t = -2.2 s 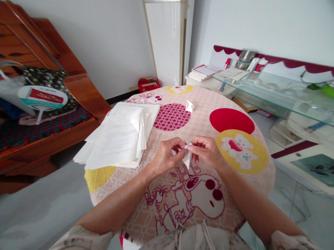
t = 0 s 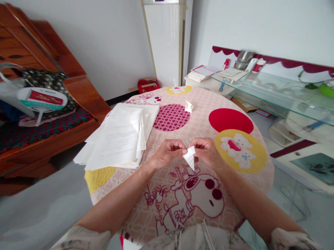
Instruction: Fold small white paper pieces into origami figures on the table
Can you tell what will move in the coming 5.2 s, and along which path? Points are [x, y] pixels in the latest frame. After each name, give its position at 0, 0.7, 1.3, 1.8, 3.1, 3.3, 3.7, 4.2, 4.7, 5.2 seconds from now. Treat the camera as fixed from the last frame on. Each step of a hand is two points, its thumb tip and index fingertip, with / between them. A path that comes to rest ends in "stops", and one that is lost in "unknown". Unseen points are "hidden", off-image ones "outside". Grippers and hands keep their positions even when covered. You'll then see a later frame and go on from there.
small folded white paper piece: [190, 157] [185, 159] [183, 163] [179, 144] [184, 153] [184, 153] [184, 154] [180, 146] stops
left hand: [189, 151]/[185, 156] [188, 147]/[182, 153] [188, 145]/[179, 153] [176, 133]/[180, 135] [188, 146]/[189, 147] [188, 146]/[188, 148] [188, 144]/[187, 148] [181, 138]/[181, 142] stops
right hand: [189, 151]/[189, 153] [189, 144]/[194, 157] [185, 150]/[189, 158] [184, 154]/[182, 156] [189, 146]/[197, 155] [190, 146]/[198, 155] [188, 145]/[197, 154] [188, 148]/[187, 146] [186, 148]/[187, 148] [186, 145]/[189, 151]

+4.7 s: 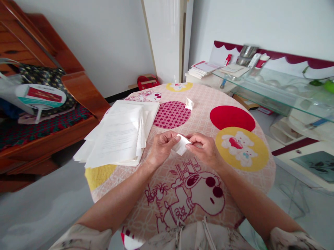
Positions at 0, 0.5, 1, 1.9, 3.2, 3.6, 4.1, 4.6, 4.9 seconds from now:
small folded white paper piece: [181, 145] [181, 144] [182, 148] [190, 147] [186, 149] [190, 145] stops
left hand: [182, 136]/[182, 141] [180, 135]/[180, 140] [185, 138]/[181, 144] [184, 149]/[182, 148] [190, 154]/[186, 156] [191, 154]/[186, 157] [192, 155]/[186, 156] [189, 147]/[184, 152] [185, 144]/[179, 149]
right hand: [186, 146]/[188, 146] [187, 143]/[190, 148] [187, 146]/[190, 151] [194, 142]/[195, 145] [189, 144]/[193, 148] [192, 140]/[195, 144] [194, 138]/[197, 142] [194, 140]/[196, 144] [192, 141]/[194, 145]

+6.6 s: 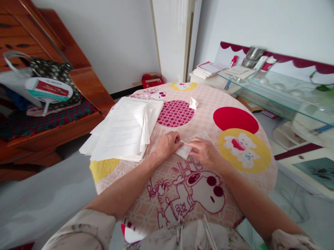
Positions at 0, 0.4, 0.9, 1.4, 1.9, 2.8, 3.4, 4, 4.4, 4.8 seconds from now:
left hand: [180, 142]/[179, 141] [181, 153]/[183, 150] [183, 153]/[183, 152] [178, 148]/[178, 150] [177, 145]/[174, 149] [176, 145]/[173, 148] [180, 148]/[185, 150] stops
right hand: [190, 151]/[187, 151] [187, 153]/[189, 159] [189, 148]/[189, 155] [191, 147]/[193, 153] [191, 145]/[193, 150] [192, 145]/[192, 149] [193, 144]/[194, 148] [193, 146]/[193, 147] [190, 146]/[190, 146] [195, 147]/[193, 147]

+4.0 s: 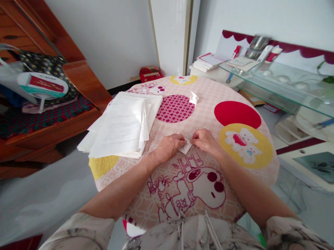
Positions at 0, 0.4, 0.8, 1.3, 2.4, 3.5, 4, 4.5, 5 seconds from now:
small folded white paper piece: [186, 146] [185, 147] [186, 146] [182, 147] [181, 146] [182, 144] [184, 140] [187, 128] [186, 137]
left hand: [180, 145]/[185, 146] [179, 144]/[186, 145] [180, 144]/[185, 146] [176, 142]/[181, 142] [174, 141]/[178, 140] [175, 141]/[181, 132] [181, 137]/[179, 136] [185, 135]/[182, 133] [177, 138]/[182, 138]
right hand: [193, 142]/[193, 143] [190, 142]/[190, 142] [195, 143]/[193, 143] [183, 143]/[184, 143] [184, 143]/[183, 143] [191, 142]/[189, 142] [189, 136]/[191, 138] [189, 134]/[190, 138] [194, 137]/[190, 143]

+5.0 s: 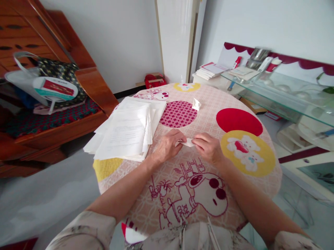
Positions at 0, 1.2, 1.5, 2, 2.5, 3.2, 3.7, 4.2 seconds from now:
small folded white paper piece: [188, 142] [188, 150] stops
left hand: [180, 143]/[185, 143] [183, 150]/[181, 154] [184, 149]/[181, 153] [184, 150]/[181, 152] [183, 150]/[181, 152] [183, 149]/[180, 152] [185, 150]/[188, 151] [187, 152]/[188, 151]
right hand: [197, 142]/[192, 148] [194, 151]/[199, 157] [196, 154]/[199, 158] [197, 155]/[198, 159] [197, 155]/[199, 160] [197, 155]/[199, 160] [197, 154]/[199, 157] [193, 154]/[196, 153]

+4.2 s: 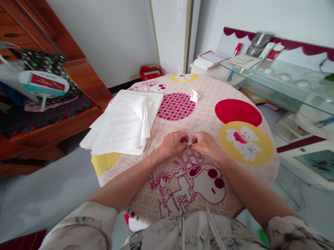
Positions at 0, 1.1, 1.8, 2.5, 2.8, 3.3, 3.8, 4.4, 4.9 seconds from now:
small folded white paper piece: [189, 143] [188, 142] [185, 142] [187, 138] [187, 138] [187, 134] stops
left hand: [185, 145]/[186, 144] [183, 145]/[187, 143] [182, 141]/[183, 138] [187, 137]/[188, 136] [188, 136]/[181, 142] [190, 134]/[181, 142] [191, 133]/[186, 141] [189, 133]/[185, 138] [189, 134]/[191, 131]
right hand: [191, 146]/[195, 146] [189, 145]/[190, 146] [188, 145]/[190, 146] [189, 141]/[194, 146] [187, 141]/[194, 146] [190, 133]/[194, 142] [193, 131]/[198, 140] [189, 136]/[191, 140] [188, 134]/[189, 140]

